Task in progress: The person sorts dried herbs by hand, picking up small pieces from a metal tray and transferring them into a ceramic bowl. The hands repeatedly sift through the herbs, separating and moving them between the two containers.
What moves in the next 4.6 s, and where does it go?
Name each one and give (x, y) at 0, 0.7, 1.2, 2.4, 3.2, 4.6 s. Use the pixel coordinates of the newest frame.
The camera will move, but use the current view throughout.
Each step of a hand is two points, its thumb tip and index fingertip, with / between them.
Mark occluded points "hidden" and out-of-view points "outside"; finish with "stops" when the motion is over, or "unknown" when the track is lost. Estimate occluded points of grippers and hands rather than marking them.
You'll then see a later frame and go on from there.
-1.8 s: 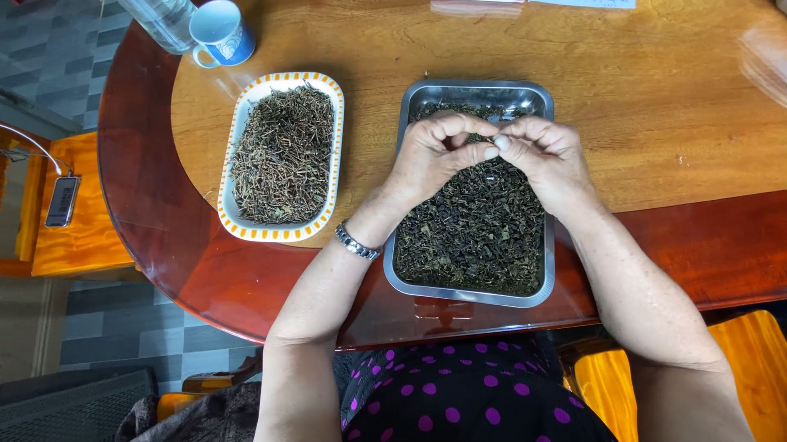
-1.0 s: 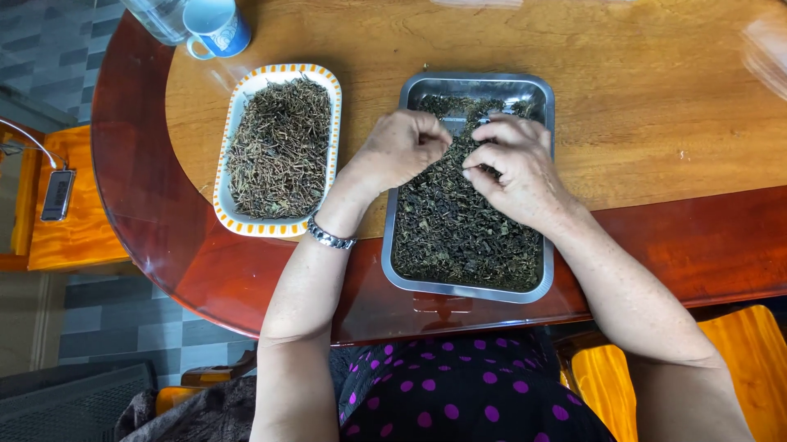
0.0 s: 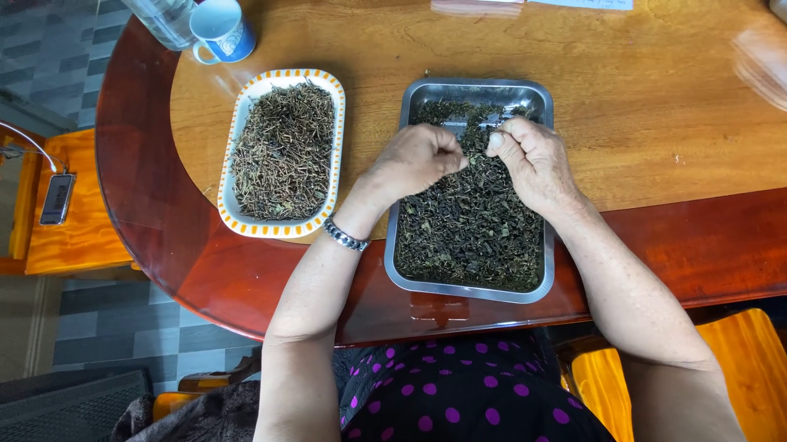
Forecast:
left hand: (465, 161)/(466, 167) (450, 177)/(445, 176) (453, 149)/(454, 155) (458, 151)/(465, 151) (459, 171)/(464, 172) (471, 124)/(470, 131)
right hand: (491, 134)/(491, 148) (480, 159)/(480, 158) (477, 175)/(477, 170) (484, 158)/(479, 158) (494, 149)/(486, 144) (499, 136)/(494, 133)

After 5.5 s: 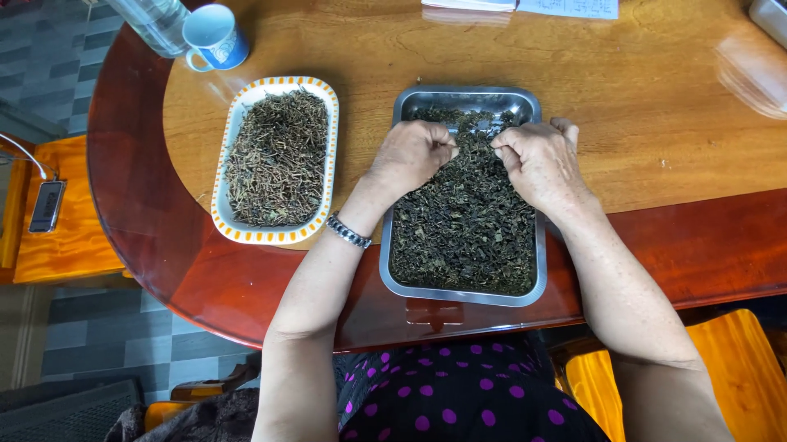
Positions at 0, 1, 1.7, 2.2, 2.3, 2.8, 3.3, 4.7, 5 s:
left hand: (454, 153)/(460, 151) (447, 112)/(467, 131) (433, 109)/(449, 122) (432, 109)/(448, 121) (431, 109)/(446, 121) (433, 111)/(444, 123) (475, 136)/(471, 121) (448, 161)/(454, 156) (460, 175)/(468, 170)
right hand: (499, 150)/(496, 149) (503, 131)/(495, 130) (499, 142)/(507, 117) (466, 183)/(456, 151) (467, 166)/(455, 151) (456, 161)/(453, 165) (479, 114)/(477, 123) (478, 203)/(483, 201) (490, 179)/(487, 181)

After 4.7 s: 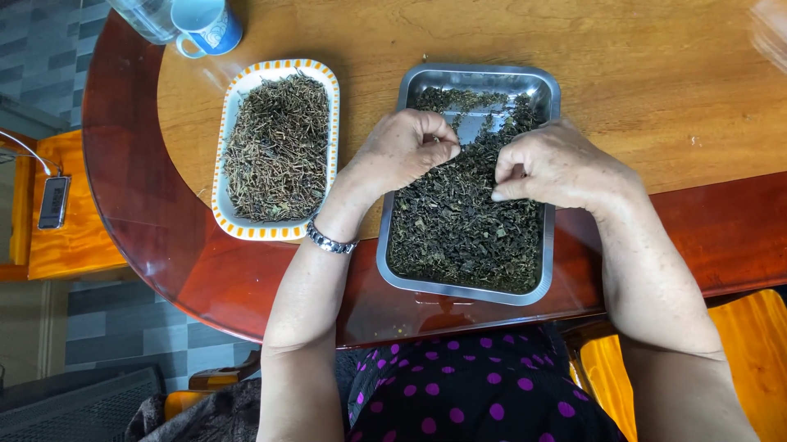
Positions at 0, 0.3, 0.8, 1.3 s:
left hand: (457, 149)/(464, 143) (471, 164)/(480, 158) (464, 158)/(472, 157) (446, 161)/(453, 160)
right hand: (491, 194)/(496, 191) (503, 167)/(500, 169) (504, 139)/(498, 141) (493, 143)/(492, 145)

